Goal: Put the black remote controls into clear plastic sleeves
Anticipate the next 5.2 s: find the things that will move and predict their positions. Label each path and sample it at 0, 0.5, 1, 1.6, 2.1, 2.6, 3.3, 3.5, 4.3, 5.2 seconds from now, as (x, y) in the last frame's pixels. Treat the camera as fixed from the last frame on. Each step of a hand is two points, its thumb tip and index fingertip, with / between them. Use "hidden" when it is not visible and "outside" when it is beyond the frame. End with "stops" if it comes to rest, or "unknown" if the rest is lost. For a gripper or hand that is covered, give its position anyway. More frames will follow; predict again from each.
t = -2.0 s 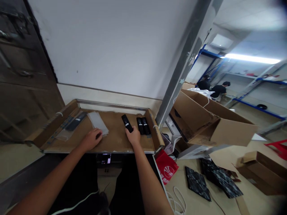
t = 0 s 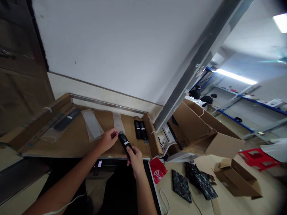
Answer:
black remote control: (126, 144) (122, 135) (121, 129) (118, 127) (119, 135) (74, 113) (70, 117) (68, 120) stops
clear plastic sleeve: (118, 124) (119, 126) (120, 126) (119, 129) (120, 141) (70, 122) (67, 124) (65, 125) stops
left hand: (117, 135)/(119, 134) (120, 138)/(119, 138) (119, 137)/(117, 138) (118, 133)/(115, 135) (120, 130)/(123, 131) (78, 113)/(72, 108) (69, 117)/(69, 117) (89, 123)/(89, 120) (98, 132)/(98, 133) (97, 130)/(96, 132)
right hand: (127, 146)/(128, 150) (124, 135)/(125, 133) (122, 139)/(124, 137) (124, 134)/(124, 137) (128, 155)/(129, 154) (133, 153)/(134, 152) (133, 151)/(133, 149) (135, 137)/(137, 133) (130, 134)/(135, 134) (132, 132)/(134, 133)

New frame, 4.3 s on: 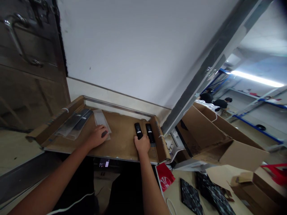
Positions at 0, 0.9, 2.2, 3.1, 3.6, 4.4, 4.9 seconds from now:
black remote control: (139, 132) (143, 131) (128, 140) (127, 135) (126, 135) (121, 138) (118, 134)
clear plastic sleeve: (102, 122) (102, 121) (114, 119) (115, 121) (120, 121) (122, 128) (119, 126)
left hand: (107, 133)/(107, 134) (106, 131)/(105, 132) (117, 131)/(121, 130) (122, 135)/(123, 137) (123, 138)/(125, 138) (117, 139)/(118, 139) (113, 137)/(116, 138)
right hand: (137, 137)/(141, 137) (139, 135)/(141, 136) (129, 140)/(130, 145) (125, 139)/(128, 131) (128, 137)/(131, 138) (119, 152)/(123, 142) (118, 146)/(121, 138)

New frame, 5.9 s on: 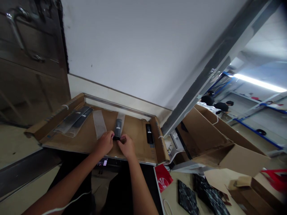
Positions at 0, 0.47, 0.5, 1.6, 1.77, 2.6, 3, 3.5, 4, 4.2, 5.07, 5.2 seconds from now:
black remote control: (118, 130) (117, 126) (117, 126) (119, 137) (121, 137) (107, 128) (85, 116) (89, 116) (92, 116) (91, 116) (88, 119) (88, 119)
clear plastic sleeve: (119, 125) (117, 122) (117, 122) (120, 142) (123, 143) (108, 134) (83, 127) (86, 126) (88, 124) (87, 123) (84, 124) (84, 124)
clear plastic sleeve: (100, 124) (100, 124) (100, 124) (100, 124) (100, 124) (100, 124) (99, 124) (117, 127) (122, 130) (123, 130) (124, 127) (127, 128)
left hand: (112, 136)/(114, 138) (112, 136)/(115, 137) (112, 136)/(115, 137) (119, 131)/(122, 131) (121, 132)/(124, 131) (110, 123)/(113, 123) (92, 117)/(90, 114) (95, 116)/(91, 110) (94, 122)/(93, 118) (91, 122)/(91, 119) (123, 142)/(124, 142) (122, 142)/(124, 142)
right hand: (119, 141)/(120, 139) (117, 136)/(118, 135) (117, 136)/(119, 135) (126, 148)/(127, 152) (127, 150)/(130, 155) (121, 154)/(123, 152) (103, 134)/(111, 130) (123, 135)/(124, 133) (127, 137)/(128, 136) stops

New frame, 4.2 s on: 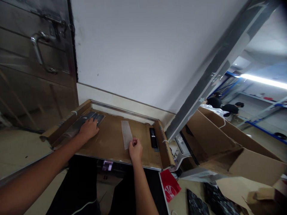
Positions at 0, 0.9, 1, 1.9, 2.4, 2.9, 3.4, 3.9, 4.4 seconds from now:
black remote control: (153, 137) (153, 137) (153, 137) (154, 137) (143, 135) (136, 139) (134, 141) (134, 139) (127, 134)
clear plastic sleeve: (127, 134) (128, 131) (131, 132) (130, 132) (126, 133) (115, 124) (119, 126) stops
left hand: (97, 127)/(97, 124) (127, 146)/(129, 146) (127, 146)/(129, 147) (124, 140)/(126, 141) (124, 141)/(125, 143) (122, 132)/(122, 133) (124, 134)/(125, 134) (124, 134)/(126, 133) (126, 136)/(127, 136)
right hand: (132, 142)/(132, 141) (132, 140)/(134, 140) (132, 141)/(133, 140) (142, 139)/(149, 135) (142, 139)/(146, 139) (141, 140)/(142, 140) (140, 140)/(139, 140) (139, 140)/(138, 139) (131, 134)/(129, 133)

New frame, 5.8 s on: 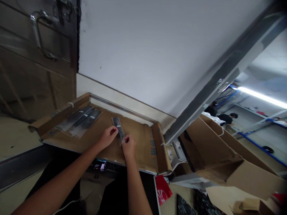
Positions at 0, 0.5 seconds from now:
right hand: (125, 140)/(124, 140) (129, 154)/(128, 154)

